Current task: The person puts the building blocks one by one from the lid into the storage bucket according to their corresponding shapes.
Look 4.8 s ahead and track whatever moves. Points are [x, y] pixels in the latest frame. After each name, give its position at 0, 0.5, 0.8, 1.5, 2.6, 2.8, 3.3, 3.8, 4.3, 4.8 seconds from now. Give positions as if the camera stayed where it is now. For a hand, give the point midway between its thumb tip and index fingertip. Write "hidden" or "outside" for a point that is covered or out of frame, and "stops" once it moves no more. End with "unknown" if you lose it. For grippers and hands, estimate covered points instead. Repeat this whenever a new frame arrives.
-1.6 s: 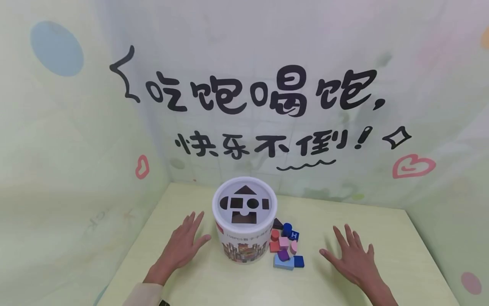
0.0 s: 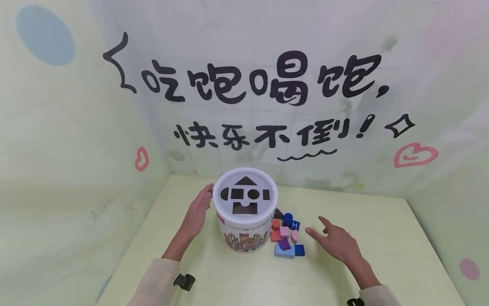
pink semicircle block: [295, 235] [295, 235] [295, 235] [295, 235] [294, 233] [294, 233] [294, 233] [295, 231] [296, 225] [294, 220]
right hand: [307, 224] [302, 228] [297, 231] [292, 228] [288, 231] [287, 231] [286, 233] [287, 231] [286, 225] [285, 220]

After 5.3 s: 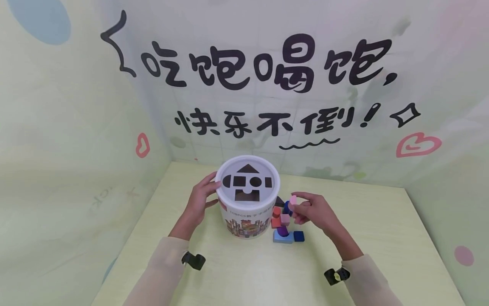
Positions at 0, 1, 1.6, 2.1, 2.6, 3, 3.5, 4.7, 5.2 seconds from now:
pink semicircle block: [293, 201] [291, 186] [278, 184] [270, 180] [256, 176] [247, 175] [239, 174] [229, 176] hidden
right hand: [283, 201] [279, 186] [268, 184] [260, 182] [246, 177] [237, 178] [230, 177] [220, 177] [222, 176]

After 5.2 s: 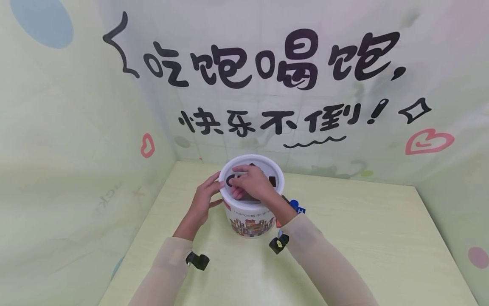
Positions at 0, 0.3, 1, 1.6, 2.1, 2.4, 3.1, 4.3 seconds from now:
right hand: [224, 175] [230, 173] [242, 171] [255, 169] [268, 169] [275, 169] [282, 178] [285, 200]

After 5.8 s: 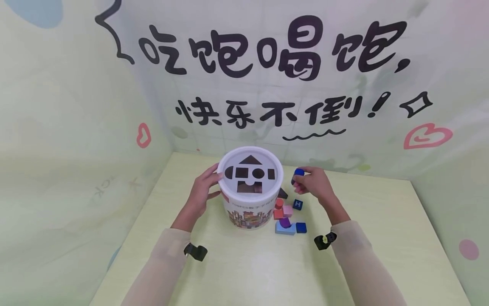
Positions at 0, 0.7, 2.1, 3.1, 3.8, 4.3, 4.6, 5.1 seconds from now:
blue cylinder block: [298, 176] [294, 161] [262, 162] hidden hidden hidden hidden hidden
right hand: [288, 173] [283, 159] [250, 164] [265, 159] [283, 164] [285, 176] [285, 184] [282, 197]

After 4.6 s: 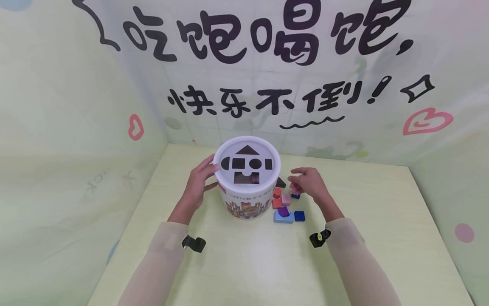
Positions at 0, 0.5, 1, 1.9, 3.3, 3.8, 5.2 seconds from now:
pink cube block: [286, 200] [286, 200] [286, 200] [286, 199] [290, 177] [290, 169] [287, 153]
right hand: [282, 174] [280, 188] [279, 196] [278, 200] [280, 177] [280, 171] [277, 155]

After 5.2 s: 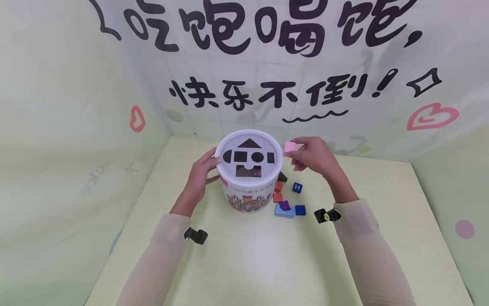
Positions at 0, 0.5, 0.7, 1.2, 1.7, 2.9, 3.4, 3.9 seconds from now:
pink cube block: [290, 147] [283, 146] [279, 146] [269, 147] [258, 147] hidden hidden hidden
right hand: [280, 150] [273, 150] [268, 150] [257, 151] [247, 152] [237, 151] [250, 147] [266, 146]

